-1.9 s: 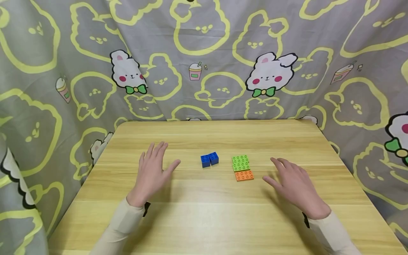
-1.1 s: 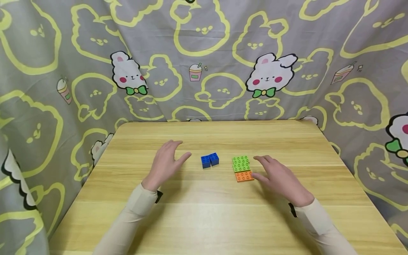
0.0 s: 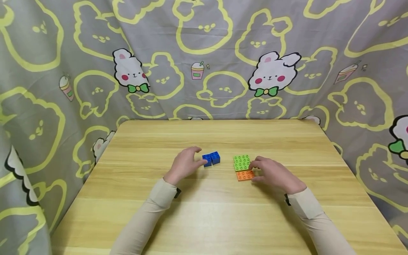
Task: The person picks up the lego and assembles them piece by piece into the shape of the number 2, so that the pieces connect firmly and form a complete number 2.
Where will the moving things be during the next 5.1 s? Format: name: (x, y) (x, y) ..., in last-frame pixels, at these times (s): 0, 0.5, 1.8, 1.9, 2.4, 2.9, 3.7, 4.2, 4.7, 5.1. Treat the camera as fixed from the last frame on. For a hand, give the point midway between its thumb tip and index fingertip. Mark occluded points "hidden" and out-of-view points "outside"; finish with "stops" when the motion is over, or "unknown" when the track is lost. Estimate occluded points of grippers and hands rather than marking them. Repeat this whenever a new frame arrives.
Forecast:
blue square lego brick: (207, 160) (207, 160) (207, 161) (206, 161) (206, 162) (206, 163) (213, 166) (219, 170) (222, 174) (223, 176)
orange flat lego plate: (245, 175) (245, 175) (243, 178) (243, 178) (240, 179) (238, 178) (234, 179) (233, 180) stops
left hand: (204, 156) (206, 157) (206, 161) (206, 161) (206, 162) (207, 162) (213, 167) (219, 170) (223, 174) (224, 176)
right hand: (252, 178) (251, 179) (247, 181) (247, 181) (244, 181) (242, 181) (239, 181) (237, 182) stops

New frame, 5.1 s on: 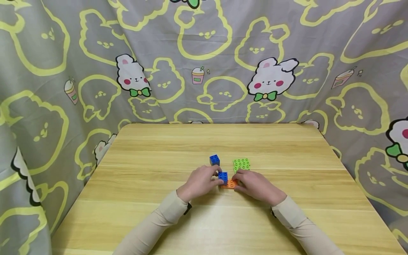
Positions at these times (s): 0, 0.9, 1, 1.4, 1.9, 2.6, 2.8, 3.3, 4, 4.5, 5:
right hand: (234, 186) (234, 187) (234, 187) (234, 187) (230, 179) (227, 181) stops

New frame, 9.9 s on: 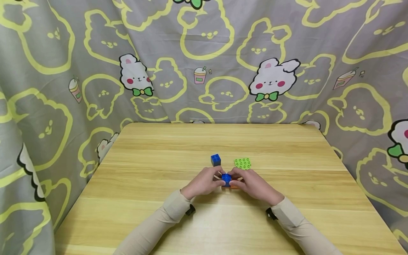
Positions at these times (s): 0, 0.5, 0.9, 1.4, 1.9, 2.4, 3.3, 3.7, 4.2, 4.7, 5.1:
right hand: (228, 182) (228, 182) (228, 182) (232, 176) (240, 168) (244, 161) (243, 167) (243, 171) (240, 172) stops

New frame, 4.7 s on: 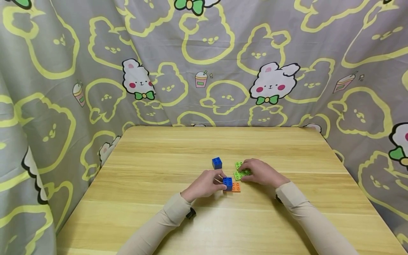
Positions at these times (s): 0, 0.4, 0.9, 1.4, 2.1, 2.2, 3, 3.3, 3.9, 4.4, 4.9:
lime green flat lego plate: (242, 175) (242, 173) (241, 169) (240, 170) (235, 173) (234, 174) (232, 179) stops
left hand: (228, 186) (228, 186) (228, 185) (228, 185) (227, 176) (227, 176) (227, 182) stops
right hand: (240, 178) (240, 175) (238, 172) (236, 173) (232, 176) (232, 177) (231, 182) (232, 183) (229, 182) stops

